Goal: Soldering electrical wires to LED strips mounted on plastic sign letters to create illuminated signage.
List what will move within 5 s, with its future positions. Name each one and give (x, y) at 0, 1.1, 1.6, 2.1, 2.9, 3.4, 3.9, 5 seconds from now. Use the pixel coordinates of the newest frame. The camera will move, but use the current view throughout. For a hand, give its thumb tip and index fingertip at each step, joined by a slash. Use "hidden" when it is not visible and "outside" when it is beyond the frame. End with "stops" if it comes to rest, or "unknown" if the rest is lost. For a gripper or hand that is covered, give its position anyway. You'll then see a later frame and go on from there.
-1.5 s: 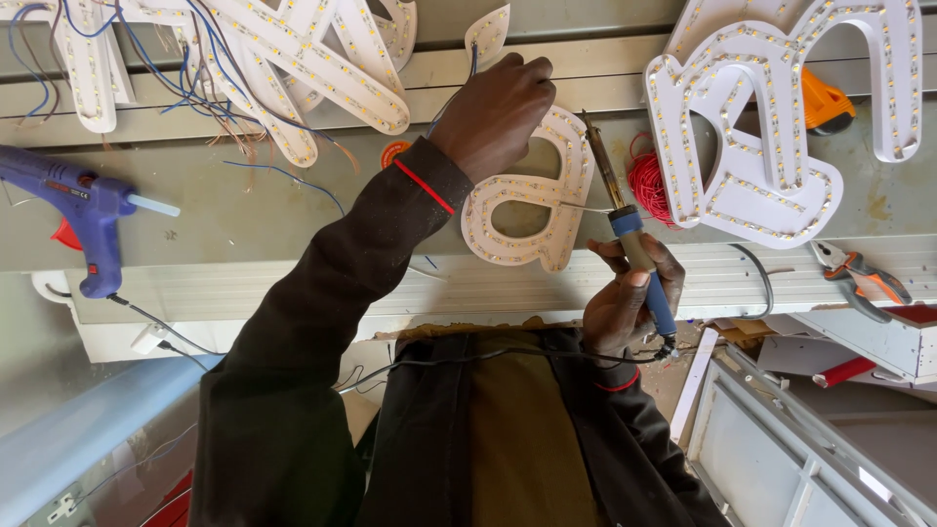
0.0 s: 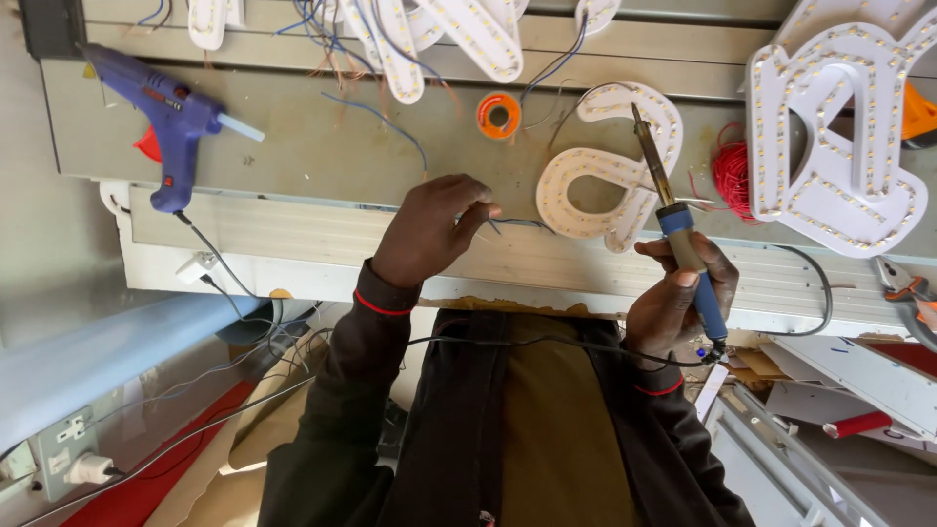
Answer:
blue-handled soldering iron: (676, 227) (640, 244) (643, 251) (647, 256) (711, 213) (693, 187) (685, 188) (683, 187)
short blue wire: (512, 221) (496, 218) (490, 247) (488, 209) (586, 16) (578, 21) (579, 19) (583, 14)
left hand: (489, 204)/(491, 207) (487, 235)/(498, 228) (486, 249)/(494, 247) (490, 220)/(486, 202) (613, 72)/(628, 79) (617, 77)/(627, 80) (616, 77)/(630, 83) (610, 80)/(623, 85)
right hand: (695, 277)/(696, 242) (657, 296)/(662, 263) (659, 302)/(662, 268) (661, 308)/(664, 273) (719, 263)/(724, 231) (705, 227)/(709, 206) (695, 231)/(701, 209) (693, 229)/(699, 208)

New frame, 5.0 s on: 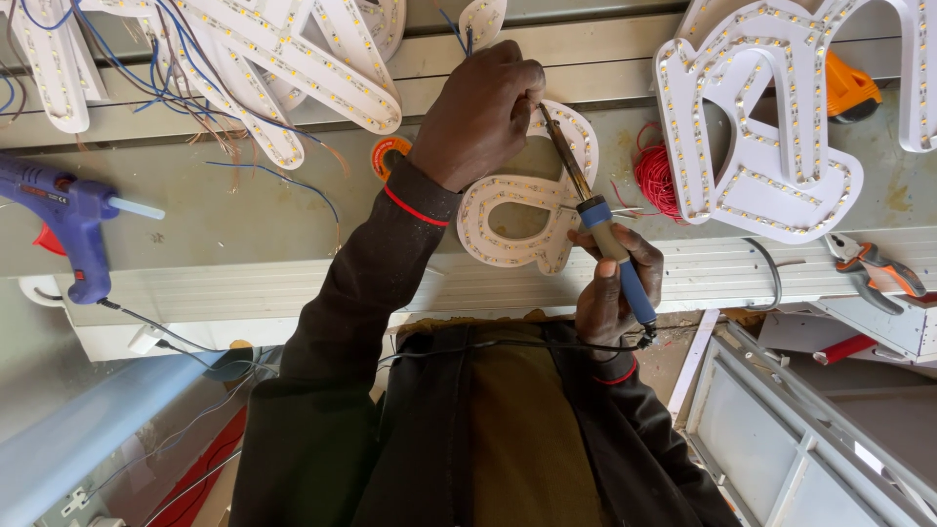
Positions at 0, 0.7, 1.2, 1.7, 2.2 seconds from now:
blue-handled soldering iron: (596, 217) (607, 213) (615, 215) (622, 218) (625, 223)
right hand: (607, 266)/(618, 233) (621, 264)/(629, 229) (630, 269)/(641, 232) (639, 272)/(646, 236) (642, 277)/(650, 241)

